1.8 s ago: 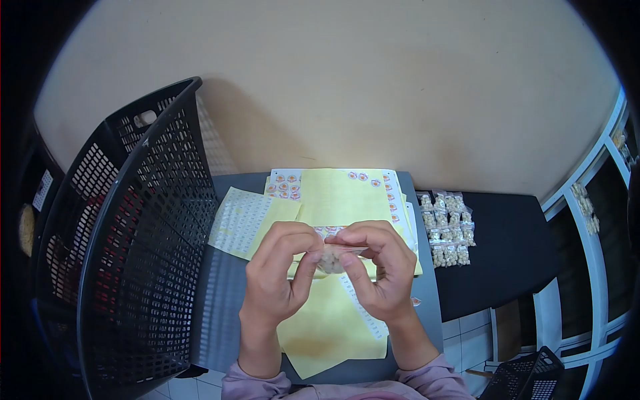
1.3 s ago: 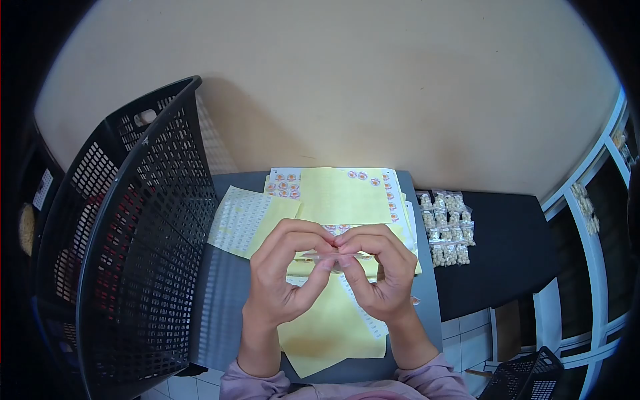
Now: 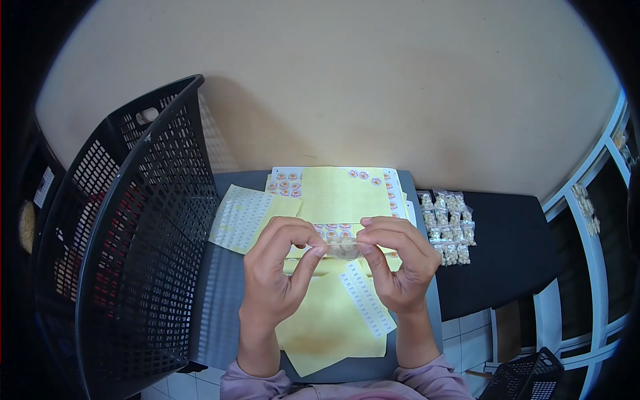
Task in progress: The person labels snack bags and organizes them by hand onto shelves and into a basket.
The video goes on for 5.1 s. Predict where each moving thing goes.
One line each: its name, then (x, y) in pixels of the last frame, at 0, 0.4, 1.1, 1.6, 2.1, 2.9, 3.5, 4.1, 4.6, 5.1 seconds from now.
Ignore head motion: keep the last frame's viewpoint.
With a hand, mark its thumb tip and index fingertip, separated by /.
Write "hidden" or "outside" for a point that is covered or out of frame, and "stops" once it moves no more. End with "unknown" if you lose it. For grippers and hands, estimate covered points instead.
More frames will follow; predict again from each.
small clear zip bag of white snacks: (342, 249) (343, 255) (344, 261) (347, 247) (341, 226) (341, 234) (334, 247) (334, 250) (334, 254) (335, 257)
left hand: (319, 245)/(314, 245) (320, 248)/(315, 245) (328, 263)/(312, 259) (341, 257)/(336, 236) (336, 240)/(324, 225) (341, 248)/(334, 231) (325, 239)/(308, 202) (328, 242)/(292, 187) (331, 245)/(293, 185) (331, 247)/(281, 187)
right hand: (359, 244)/(363, 237) (359, 244)/(365, 240) (354, 247)/(357, 245) (352, 245)/(352, 237) (349, 235)/(349, 232) (344, 239)/(346, 236) (340, 241)/(344, 235) (340, 245)/(342, 239) (341, 246)/(343, 240) (343, 250)/(346, 244)

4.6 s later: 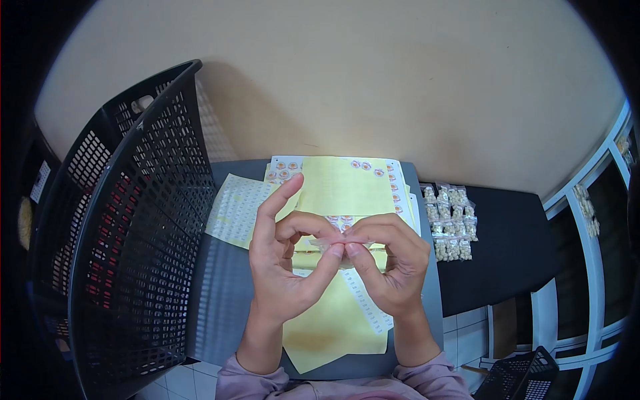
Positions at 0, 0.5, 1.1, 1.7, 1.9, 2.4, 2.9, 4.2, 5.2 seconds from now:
small clear zip bag of white snacks: (341, 252) (342, 256) (344, 257) (347, 262) (353, 259) (334, 229) (343, 222) (312, 273) (313, 277)
yellow backing sheet with small white labels: (334, 316) (334, 316) (334, 316) (334, 316) (334, 316) (334, 316) (334, 316) (334, 316) (331, 331)
left hand: (337, 242)/(297, 176) (337, 245)/(284, 179) (322, 247)/(279, 192) (315, 251)/(291, 201) (340, 270)/(339, 253) (343, 249)/(328, 229) (337, 232)/(328, 212) (328, 280)/(318, 264) (329, 289)/(323, 273)
right hand: (348, 244)/(351, 237) (350, 248)/(354, 242) (359, 247)/(363, 243) (364, 246)/(361, 246) (361, 247)/(359, 247) (341, 243)/(346, 232) (357, 231)/(358, 230) (363, 275)/(366, 263) (342, 290)/(344, 287)

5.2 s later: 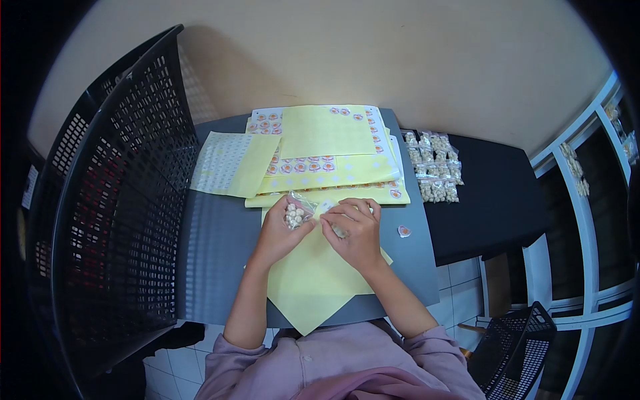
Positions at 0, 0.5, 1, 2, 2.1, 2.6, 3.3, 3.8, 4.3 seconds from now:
small clear zip bag of white snacks: (296, 212) (296, 213) (291, 205) (319, 214) (319, 214) (319, 214) (316, 214) (318, 217) (353, 228)
small white label sticker: hidden hidden (342, 201) (327, 208) (327, 208) (326, 209) (319, 208) hidden hidden
left hand: (313, 223)/(305, 207) (314, 222)/(307, 207) (301, 208)/(286, 191) (329, 219)/(319, 192) (327, 220)/(319, 193) (329, 219)/(322, 195) (327, 224)/(312, 180) (334, 225)/(311, 180) (368, 264)/(356, 203)
right hand: (325, 222)/(327, 218) (323, 224)/(325, 221) (348, 205)/(353, 196) (332, 216)/(337, 212) (333, 216)/(336, 211) (329, 219)/(333, 209) (316, 230)/(327, 199) (335, 219)/(347, 192) (376, 233)/(376, 224)

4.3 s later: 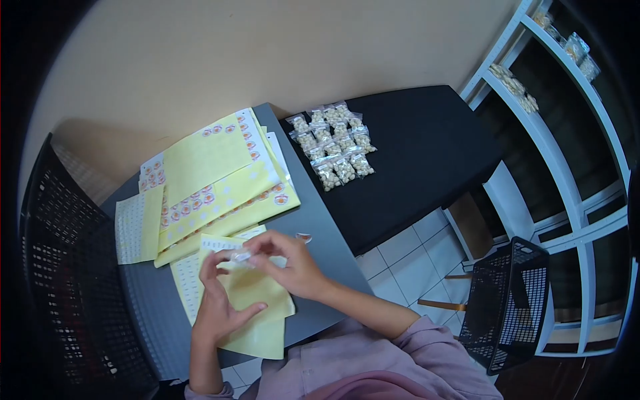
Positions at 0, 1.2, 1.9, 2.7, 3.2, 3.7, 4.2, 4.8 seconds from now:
small clear zip bag of white snacks: (241, 258) (378, 158) (380, 158) (380, 158) (380, 158) (380, 158) (380, 158) hidden
bunch of small snack bags: (307, 120) (307, 120) (307, 120) (310, 117) (315, 102) (350, 80) (450, 101) (496, 147)
bunch of small snack bags: (336, 113) (336, 113) (336, 113) (328, 112) (334, 100) (372, 82) (473, 109) (552, 157)
left hand: (256, 298)/(211, 245) (393, 195)/(376, 177) (316, 109)/(282, 115) (319, 114)/(310, 112) (325, 94)/(320, 95) (361, 71)/(358, 71) (461, 96)/(459, 97) (503, 139)/(502, 143)
right hand: (252, 263)/(250, 253) (389, 155)/(387, 146) (334, 109)/(346, 102) (325, 110)/(323, 105) (330, 97)/(326, 95) (375, 72)/(364, 72) (475, 106)/(473, 101) (553, 153)/(552, 153)

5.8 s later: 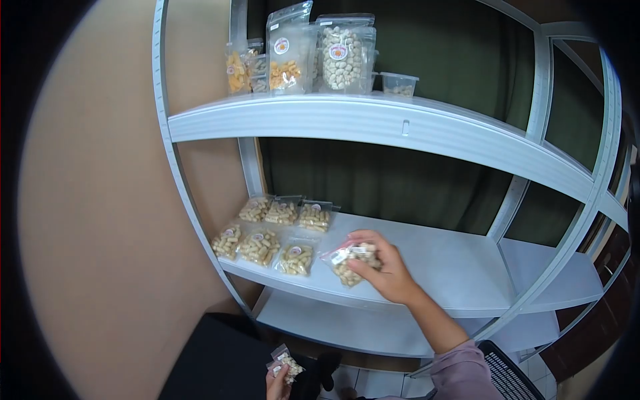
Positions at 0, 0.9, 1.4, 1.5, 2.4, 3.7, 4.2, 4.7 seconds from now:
bunch of small snack bags: (285, 366) (271, 283) (286, 287) (288, 287) (355, 60) (363, 36) (345, 216) (314, 393)
bunch of small snack bags: (353, 260) (405, 90) (409, 95) (407, 95) (407, 93) (411, 94) (481, 161) (335, 387)
left hand: (287, 367)/(286, 361) (272, 288)/(268, 256) (289, 288)/(283, 263) (290, 287)/(286, 262) (369, 41)/(347, 50) (374, 29)/(358, 29) (321, 209)/(351, 177) (318, 399)/(318, 377)
right hand: (348, 263)/(350, 238) (391, 75)/(403, 81) (396, 81)/(409, 91) (395, 79)/(407, 88) (405, 81)/(410, 81) (399, 94)/(417, 96) (461, 183)/(476, 159) (331, 394)/(331, 379)

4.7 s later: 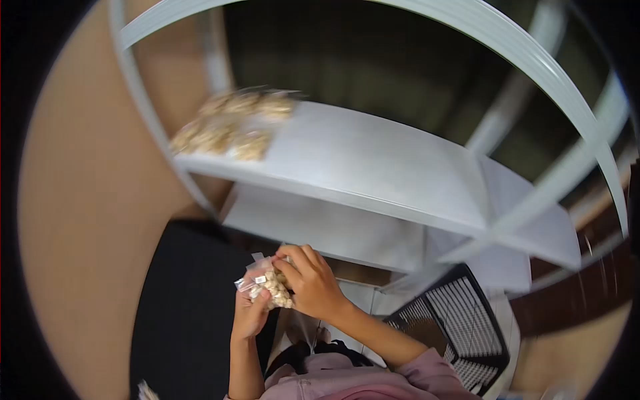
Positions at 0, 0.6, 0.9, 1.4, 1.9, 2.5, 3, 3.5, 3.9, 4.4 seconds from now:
bunch of small snack bags: (262, 284) outside outside outside outside stops
bunch of small snack bags: (283, 277) (195, 365) (180, 398) stops
left hand: (264, 291)/(269, 265) outside outside outside outside outside outside outside outside outside
right hand: (279, 285)/(278, 266) (194, 364)/(188, 361) (181, 399)/(176, 397) outside/(167, 394) outside stops

